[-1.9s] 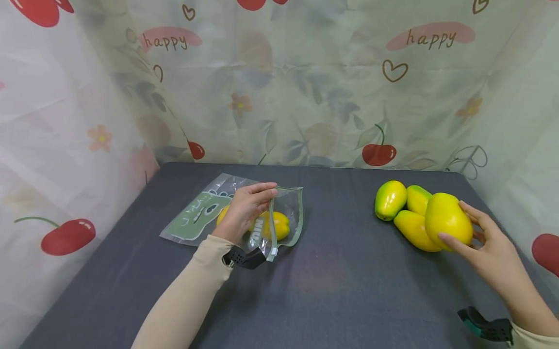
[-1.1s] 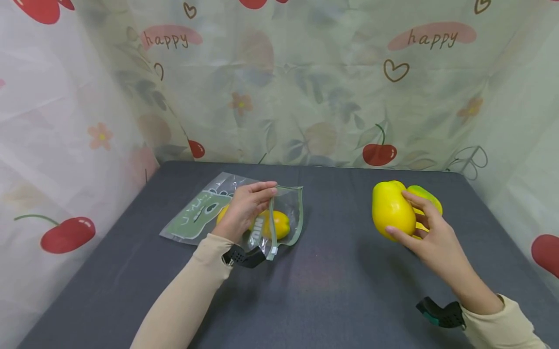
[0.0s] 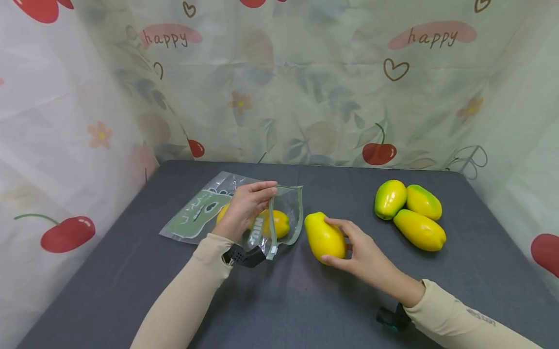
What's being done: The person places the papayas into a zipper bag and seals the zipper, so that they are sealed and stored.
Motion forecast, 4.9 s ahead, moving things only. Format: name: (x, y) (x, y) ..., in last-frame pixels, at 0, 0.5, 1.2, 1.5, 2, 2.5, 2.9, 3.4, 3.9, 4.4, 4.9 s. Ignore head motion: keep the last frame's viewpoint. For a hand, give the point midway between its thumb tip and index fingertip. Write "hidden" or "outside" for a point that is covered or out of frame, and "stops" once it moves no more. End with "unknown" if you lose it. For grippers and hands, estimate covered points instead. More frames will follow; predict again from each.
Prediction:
plump yellow papaya: (325, 238) (309, 242) (297, 237) (295, 234) (289, 232) (284, 231) (278, 230) (271, 231) stops
right hand: (321, 236) (305, 241) (296, 232) (298, 231) (292, 226) (293, 225) (291, 226) (288, 230) (287, 233) (291, 235) (307, 231)

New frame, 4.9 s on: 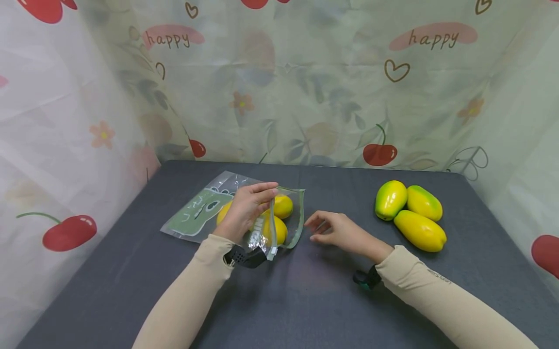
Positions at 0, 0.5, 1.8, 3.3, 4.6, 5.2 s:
long yellow papaya with green tip: (421, 232) (421, 232) (421, 232) (419, 231) (417, 222) (405, 215)
right hand: (307, 231) (334, 218) (416, 200) (411, 223) (410, 216) (399, 211)

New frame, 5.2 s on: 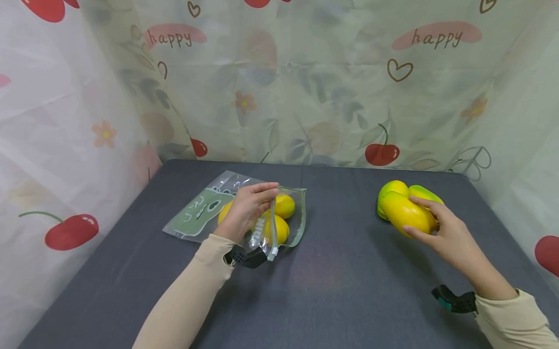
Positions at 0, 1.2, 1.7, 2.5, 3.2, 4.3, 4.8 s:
long yellow papaya with green tip: (408, 215) (371, 216) (353, 226) (329, 235) (312, 244) (293, 236) (284, 235)
right hand: (401, 211) (366, 214) (348, 224) (326, 233) (311, 240) (299, 232) (297, 230)

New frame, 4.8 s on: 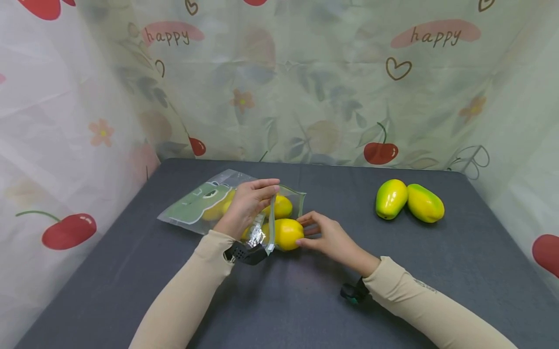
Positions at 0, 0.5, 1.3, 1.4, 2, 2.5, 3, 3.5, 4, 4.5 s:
right hand: (295, 229) (291, 228) (288, 228) (288, 229) (290, 232) (300, 230) (323, 217) (352, 196) (379, 180) (389, 182)

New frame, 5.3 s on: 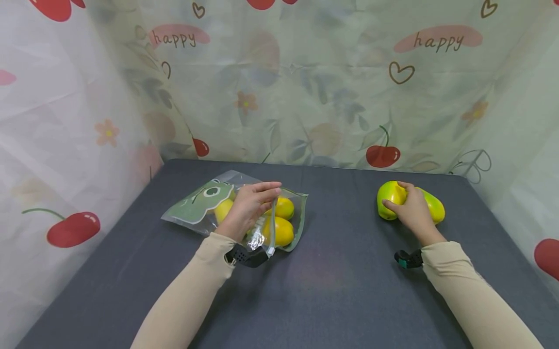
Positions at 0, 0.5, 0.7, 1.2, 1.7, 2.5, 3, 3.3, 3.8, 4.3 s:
yellow-green papaya: (391, 200) (382, 199) (382, 199) (380, 200) (376, 193) (367, 184) (356, 189) (350, 193) (340, 203) (328, 217)
right hand: (387, 190) (379, 193) (379, 192) (377, 192) (374, 185) (366, 178) (355, 183) (348, 188) (337, 199) (324, 213)

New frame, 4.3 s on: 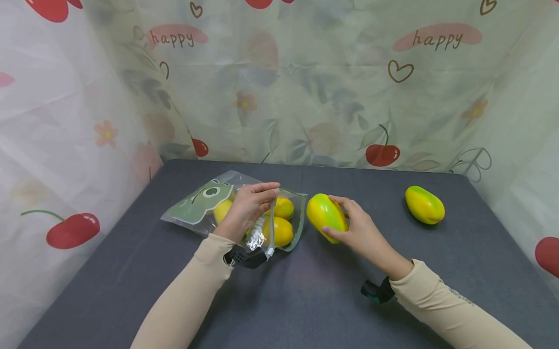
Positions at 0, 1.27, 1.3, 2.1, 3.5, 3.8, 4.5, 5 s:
yellow-green papaya: (327, 217) (306, 235) (306, 235) (295, 232) (274, 226) stops
right hand: (324, 212) (304, 233) (303, 233) (299, 232) (285, 233) stops

